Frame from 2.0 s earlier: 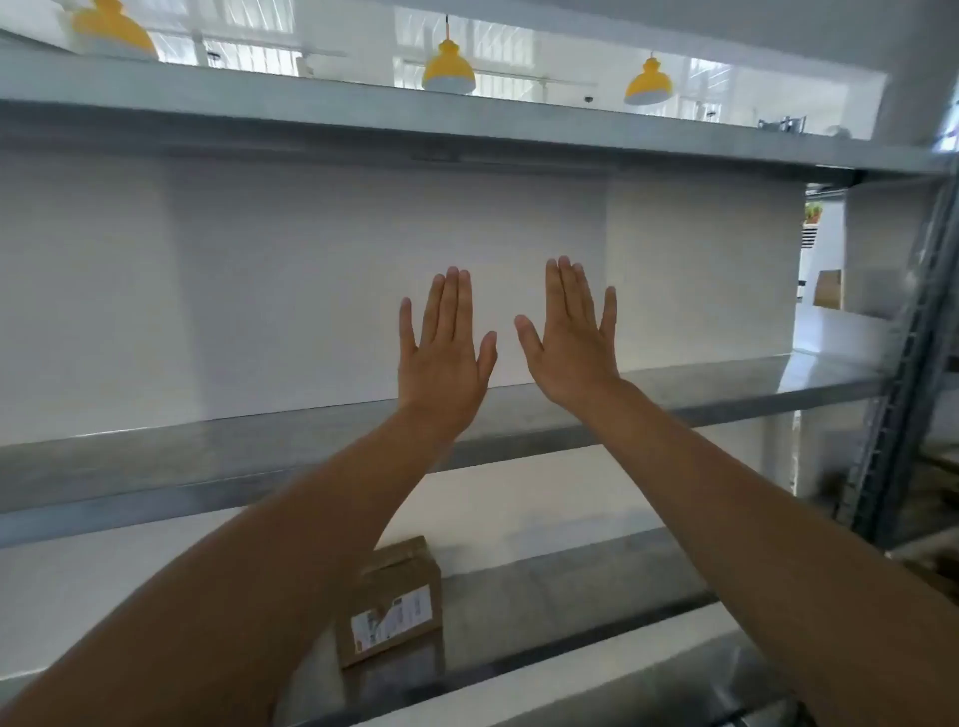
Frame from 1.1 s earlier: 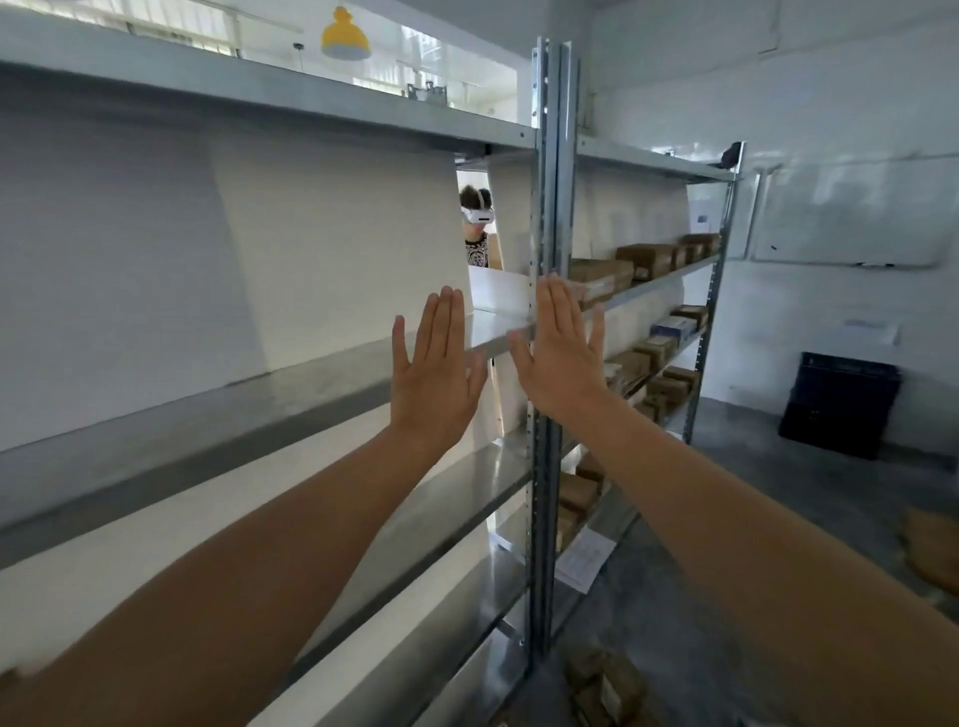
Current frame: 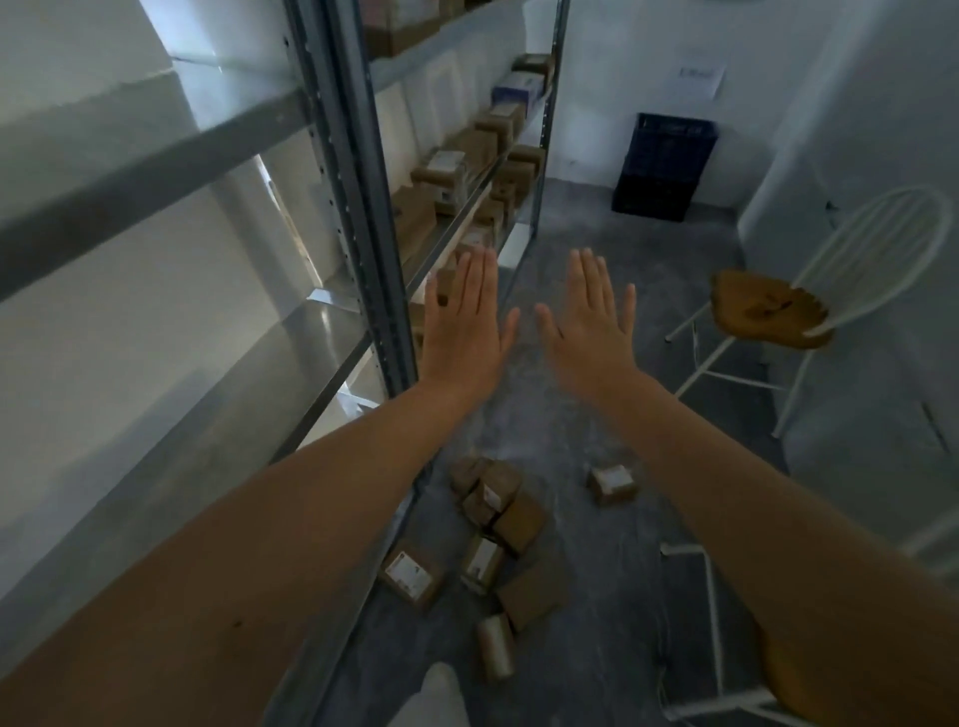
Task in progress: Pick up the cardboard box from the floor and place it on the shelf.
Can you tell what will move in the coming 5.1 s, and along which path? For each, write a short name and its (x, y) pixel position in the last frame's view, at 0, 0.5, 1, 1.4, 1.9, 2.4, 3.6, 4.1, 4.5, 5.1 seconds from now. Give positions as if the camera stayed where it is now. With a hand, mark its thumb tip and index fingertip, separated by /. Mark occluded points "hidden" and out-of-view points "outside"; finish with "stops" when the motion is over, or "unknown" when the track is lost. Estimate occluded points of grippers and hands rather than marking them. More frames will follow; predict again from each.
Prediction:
cardboard box with white and blue shipping labels: (481, 564) (481, 564) (481, 564) (481, 564) (481, 564) (477, 564) (424, 297) (373, 258) (106, 396) hidden
left hand: (512, 307)/(482, 253) (491, 357)/(474, 321) (477, 414)/(457, 395) (456, 490)/(442, 497) (458, 564)/(460, 575) (462, 570)/(470, 570) (419, 322)/(425, 304) (387, 294)/(336, 295) outside unknown
right hand: (543, 302)/(581, 251) (528, 343)/(557, 310) (516, 408)/(531, 385) (503, 468)/(508, 449) (494, 534)/(499, 521) (488, 550)/(480, 550) (460, 307)/(453, 308) (431, 312)/(398, 273) (234, 514)/(197, 316) unknown

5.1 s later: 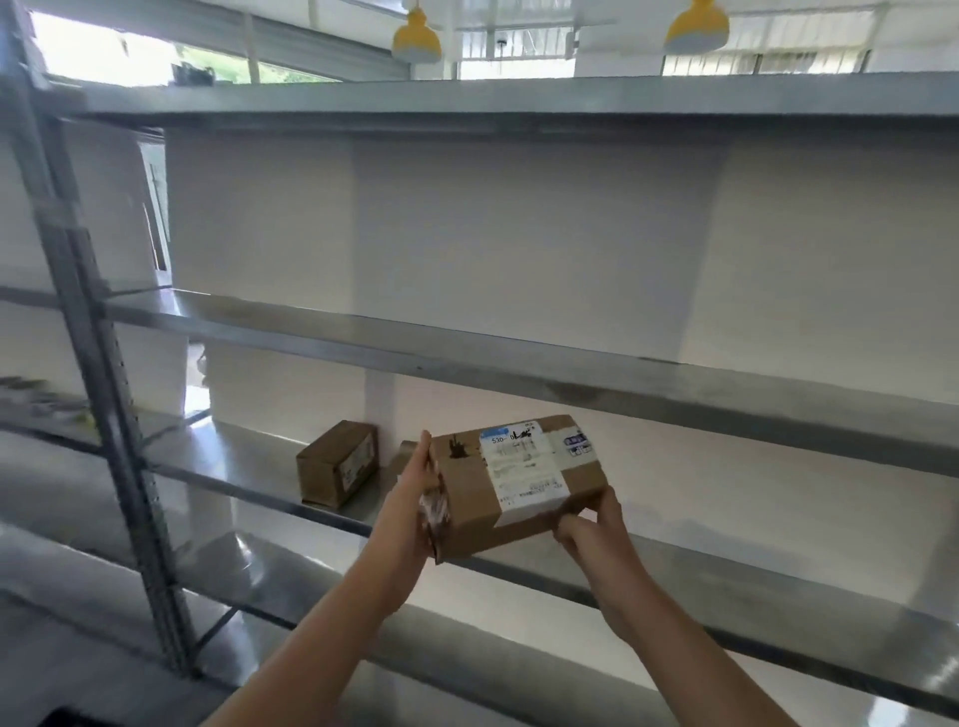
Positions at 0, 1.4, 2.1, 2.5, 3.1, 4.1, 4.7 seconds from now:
cardboard box with white and blue shipping labels: (514, 484) (187, 468) outside outside outside outside outside
left hand: (439, 450)/(459, 440) (77, 522)/(124, 513) outside outside outside outside outside
right hand: (552, 531)/(569, 476) (237, 491)/(218, 456) outside outside outside outside outside

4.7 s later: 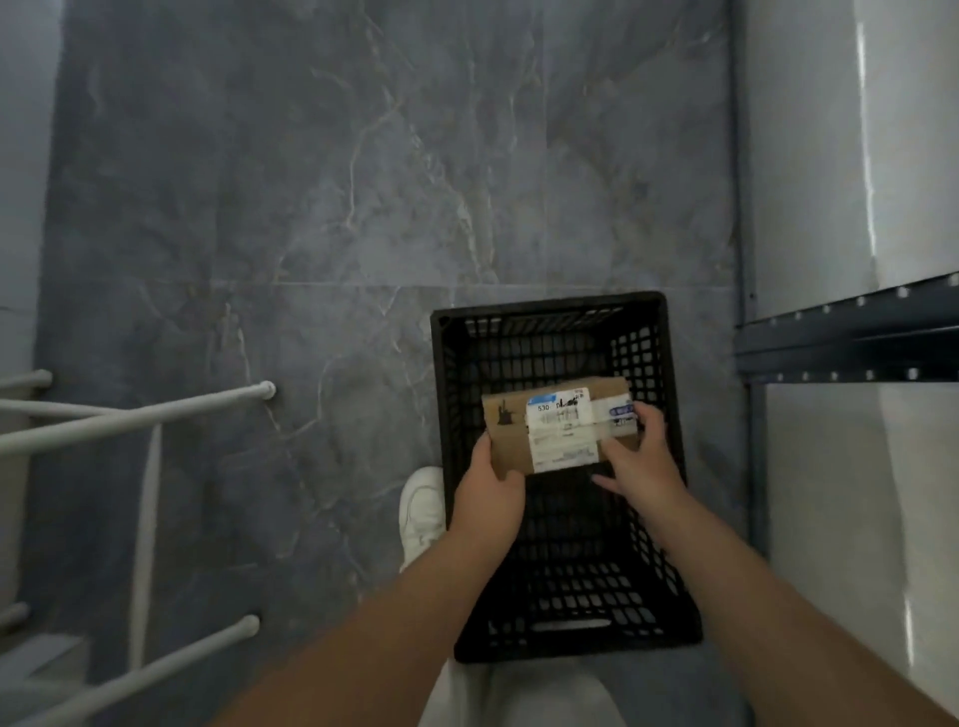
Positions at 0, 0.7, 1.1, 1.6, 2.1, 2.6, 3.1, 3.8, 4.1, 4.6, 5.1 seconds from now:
cardboard box with white and blue shipping labels: (559, 426) (512, 361) (514, 361) (618, 329) hidden hidden hidden hidden hidden hidden hidden
left hand: (512, 466)/(502, 421) (502, 417)/(469, 372) (520, 416)/(499, 376) outside unknown
right hand: (606, 435)/(620, 396) (533, 372)/(559, 343) (544, 369)/(579, 335) outside unknown

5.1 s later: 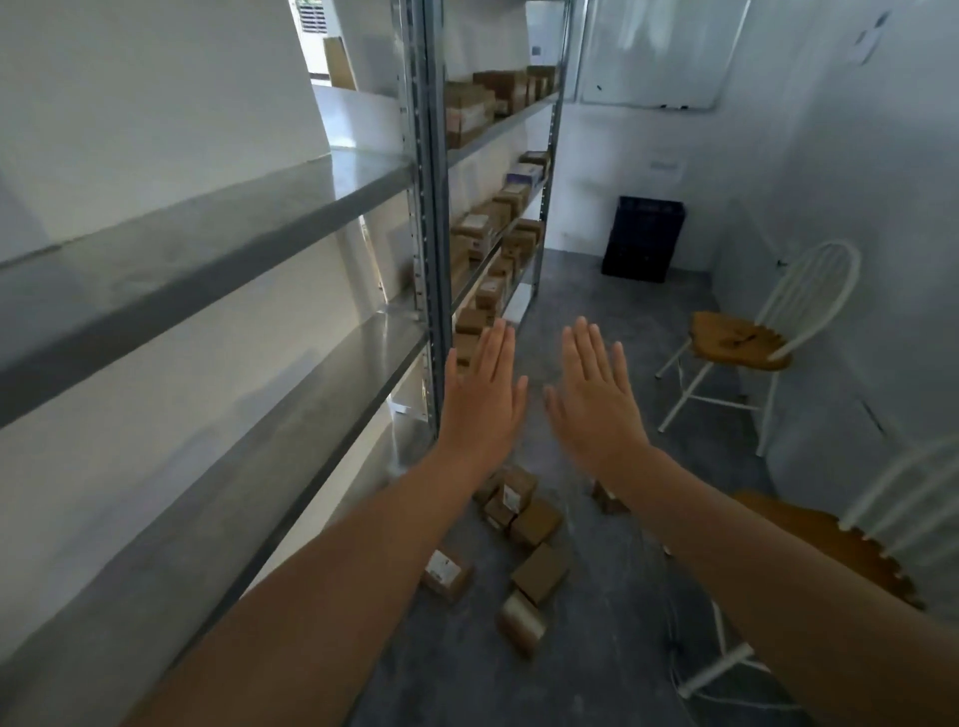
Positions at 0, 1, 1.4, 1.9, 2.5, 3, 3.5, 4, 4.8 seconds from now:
left hand: (519, 374)/(504, 327) (689, 313)/(675, 277) (748, 323)/(732, 292) (689, 286)/(672, 264) (698, 292)/(685, 274) (735, 287)/(723, 269) (680, 294)/(669, 281) (621, 350)/(609, 347) (608, 485)/(607, 489)
right hand: (552, 381)/(576, 326) (703, 320)/(723, 285) (769, 321)/(795, 291) (734, 285)/(752, 259) (723, 287)/(735, 268) (733, 295)/(740, 278) (693, 296)/(699, 284) (640, 354)/(644, 346) (633, 482)/(627, 485)

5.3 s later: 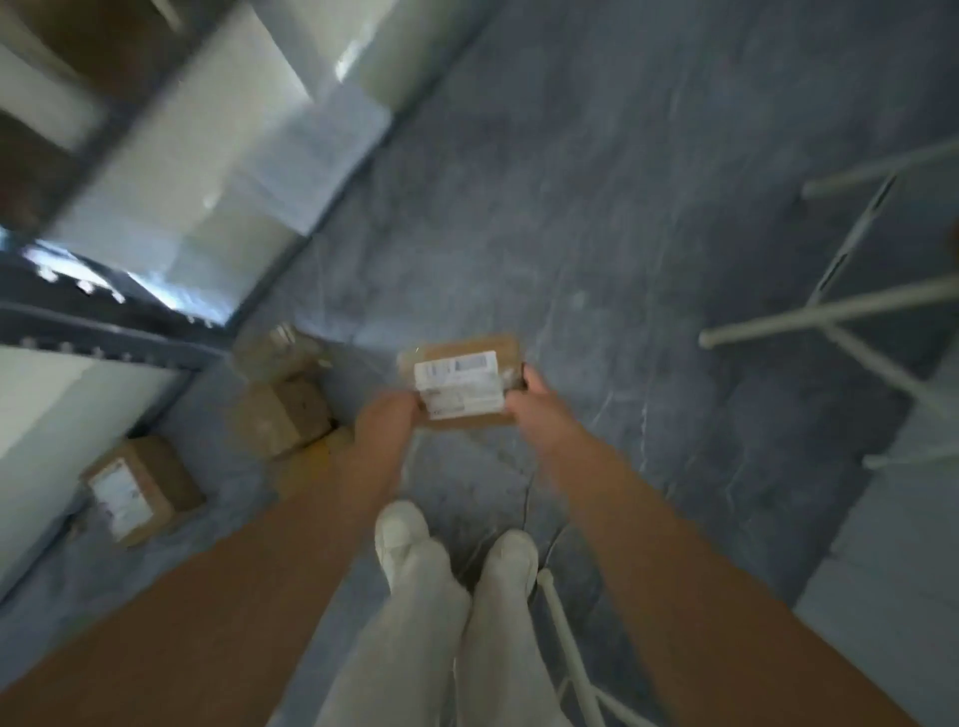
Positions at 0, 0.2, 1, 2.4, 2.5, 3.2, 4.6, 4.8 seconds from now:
small cardboard box with barcode label and orange print: (462, 382) (319, 166) hidden hidden hidden hidden hidden hidden
left hand: (420, 410)/(428, 401) (235, 246)/(260, 237) unknown
right hand: (500, 393)/(507, 363) (394, 44)/(401, 21) unknown

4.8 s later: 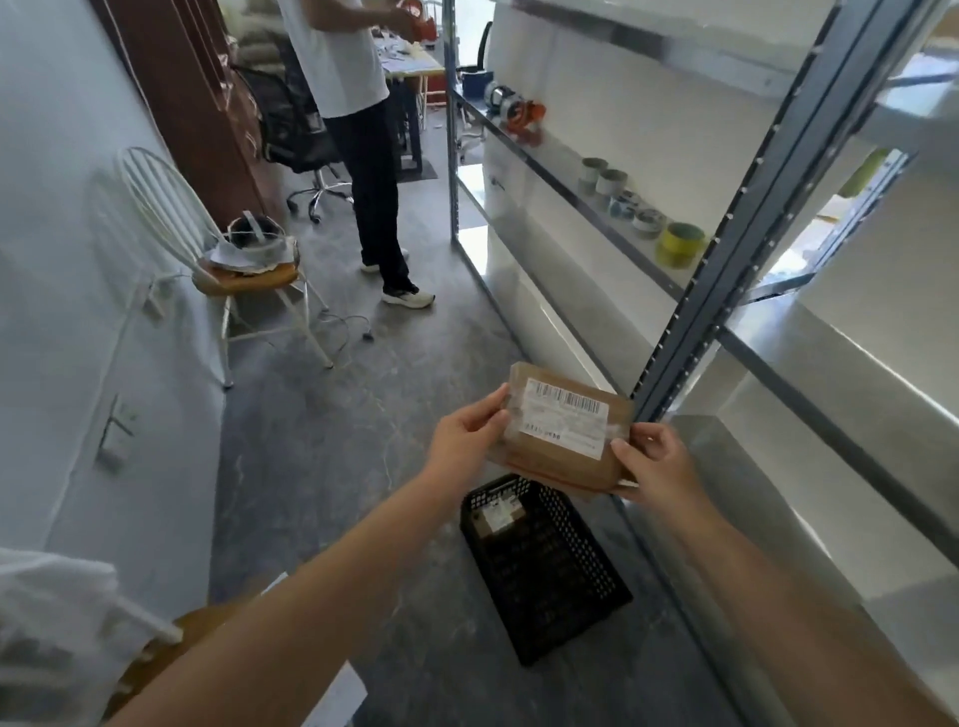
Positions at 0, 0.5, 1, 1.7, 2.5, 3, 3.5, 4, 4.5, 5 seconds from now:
small cardboard box with barcode label and orange print: (565, 427) (608, 413) (604, 417) (538, 523) (507, 539) (524, 520) (524, 520) hidden hidden hidden
left hand: (508, 414)/(509, 387) (561, 405)/(567, 384) (571, 409)/(570, 396) (522, 531)/(522, 536) (508, 549)/(506, 551) (522, 486)/(529, 493) (571, 301)/(561, 282) (653, 71)/(643, 15) (744, 48)/outside outside
right hand: (613, 441)/(623, 432) (640, 435)/(651, 408) (628, 435)/(639, 421) (556, 529)/(562, 517) (516, 542)/(524, 527) (535, 506)/(544, 489) (600, 321)/(609, 292) (731, 67)/outside (843, 83)/outside outside

